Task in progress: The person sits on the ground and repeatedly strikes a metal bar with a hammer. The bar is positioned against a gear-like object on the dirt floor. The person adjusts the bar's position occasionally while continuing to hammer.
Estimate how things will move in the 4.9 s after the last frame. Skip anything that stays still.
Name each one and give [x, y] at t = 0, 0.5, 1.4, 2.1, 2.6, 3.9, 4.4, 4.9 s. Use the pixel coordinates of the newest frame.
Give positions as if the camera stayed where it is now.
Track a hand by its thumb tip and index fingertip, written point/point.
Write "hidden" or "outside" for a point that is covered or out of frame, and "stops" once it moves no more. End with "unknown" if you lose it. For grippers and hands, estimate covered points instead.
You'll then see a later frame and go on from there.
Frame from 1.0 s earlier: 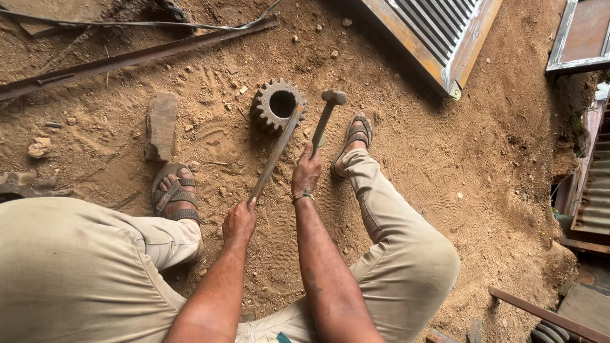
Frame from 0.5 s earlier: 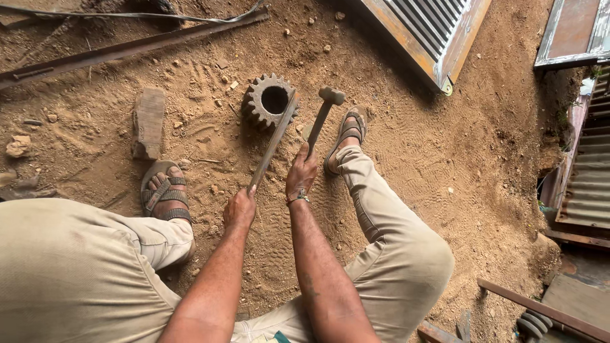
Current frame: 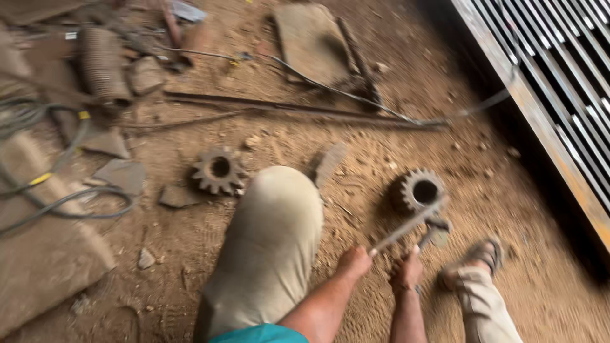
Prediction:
long flat metal bar: [400, 231] [459, 227] [403, 234] [394, 229] [382, 242] [366, 247] [372, 248] [371, 260]
hammer with dark handle: [429, 234] [398, 293] [394, 271] [482, 251] [527, 262] [413, 231] [498, 226] [453, 215]
left hand: [371, 255]/[368, 260] [410, 258]/[402, 265] [390, 270]/[378, 268] [373, 274]/[365, 267] [360, 276]/[354, 269] [342, 271]/[342, 258] [341, 271]/[339, 261] [344, 275]/[342, 273]
right hand: [419, 247]/[405, 257] [390, 267]/[379, 271] [382, 269]/[378, 278] [436, 261]/[436, 265] [468, 260]/[461, 262] [405, 248]/[402, 260] [463, 247]/[447, 253] [443, 243]/[426, 255]

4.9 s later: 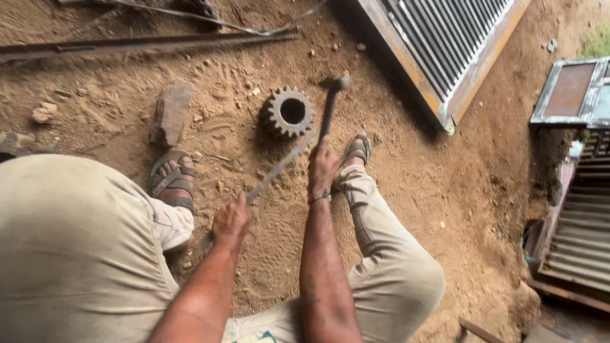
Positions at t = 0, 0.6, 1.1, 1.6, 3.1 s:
hammer with dark handle: [330, 107] [326, 124] [367, 114] [360, 120] [352, 130]
right hand: [327, 139]/[315, 156] [320, 148]/[310, 164] [344, 143]/[331, 154] [349, 143]/[330, 153] [337, 150]/[324, 161]

